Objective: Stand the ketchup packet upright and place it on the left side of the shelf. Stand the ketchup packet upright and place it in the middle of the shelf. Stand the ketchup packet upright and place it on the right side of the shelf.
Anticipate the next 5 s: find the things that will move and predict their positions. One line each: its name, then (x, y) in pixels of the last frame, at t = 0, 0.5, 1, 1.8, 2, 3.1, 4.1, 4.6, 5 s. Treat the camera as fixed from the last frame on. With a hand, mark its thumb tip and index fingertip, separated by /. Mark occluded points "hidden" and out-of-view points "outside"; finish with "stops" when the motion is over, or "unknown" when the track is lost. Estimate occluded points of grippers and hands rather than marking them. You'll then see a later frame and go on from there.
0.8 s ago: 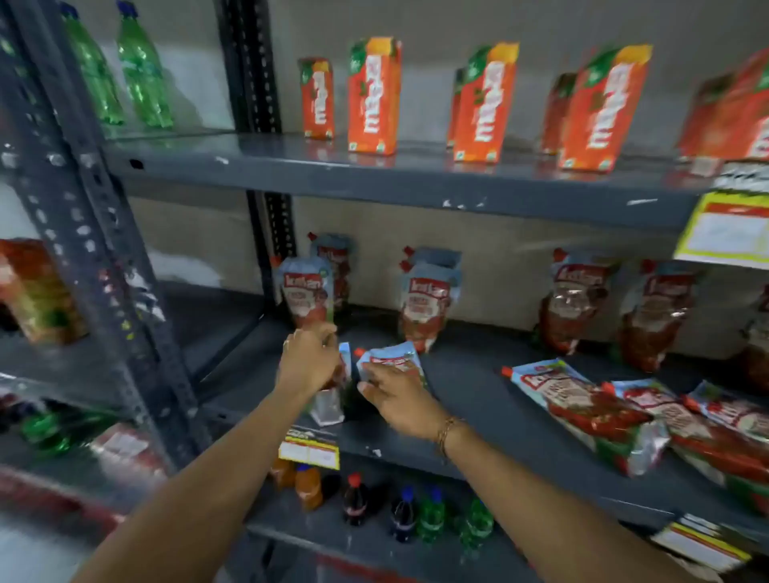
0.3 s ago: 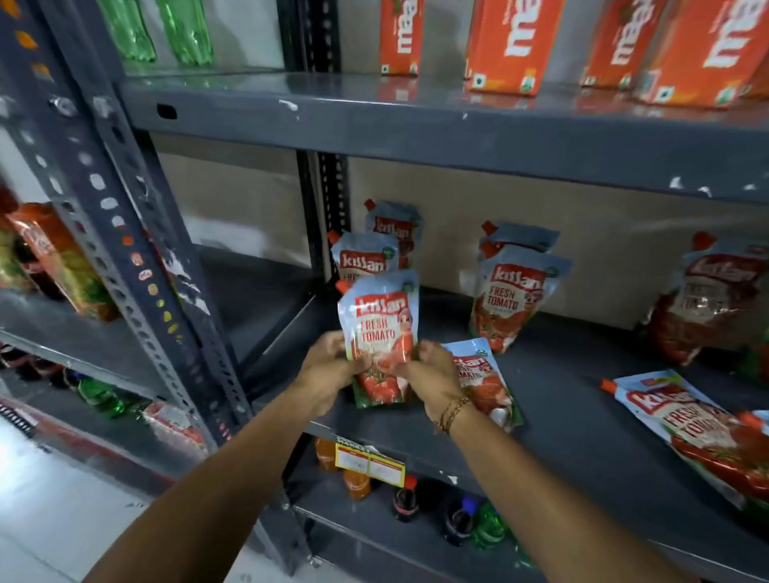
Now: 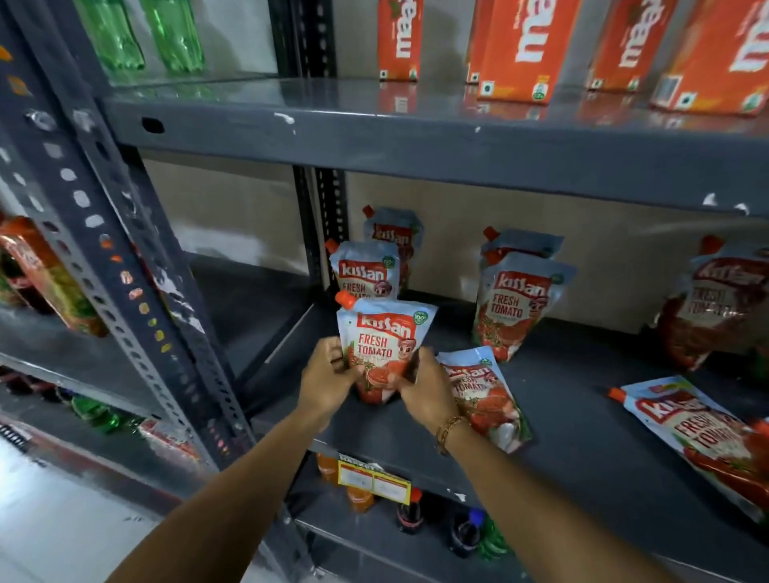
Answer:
small Kissan ketchup pouch: (479, 397) (472, 403) (507, 370) (471, 364) stops
large Kissan ketchup pouch: (704, 444) (704, 444) (704, 444) (712, 450) (718, 382) (760, 405) stops
left hand: (362, 372)/(352, 353) (466, 413)/(471, 405) (482, 394)/(468, 385) (732, 468)/(708, 448) (728, 413)/(737, 402) outside outside outside outside
right hand: (388, 381)/(402, 365) (491, 391)/(485, 391) (527, 388)/(531, 370) outside outside outside outside outside outside

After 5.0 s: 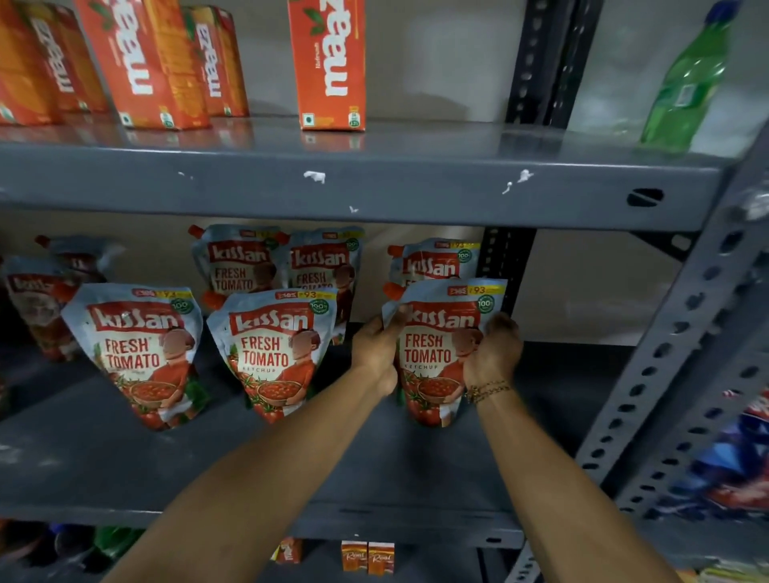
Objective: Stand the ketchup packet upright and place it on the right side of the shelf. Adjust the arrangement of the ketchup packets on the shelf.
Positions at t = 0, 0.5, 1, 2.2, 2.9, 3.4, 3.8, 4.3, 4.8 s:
large Kissan ketchup pouch: (141, 353) (141, 353) (141, 353) (141, 353) (174, 342) (201, 343) (226, 346) stops
large Kissan ketchup pouch: (274, 351) (274, 351) (274, 351) (317, 350) (344, 357) stops
left hand: (413, 307)/(415, 312) (409, 310)/(411, 316) (246, 358)/(228, 386) (244, 332)/(257, 344) (135, 314)/(147, 336) (155, 314)/(167, 336) (10, 382)/(37, 397) outside outside
right hand: (489, 316)/(483, 311) (500, 318)/(481, 315) (359, 355)/(349, 361) (356, 336)/(356, 349) (222, 312)/(199, 311) (241, 310)/(230, 312) (167, 367)/(160, 366) outside outside/(4, 335)

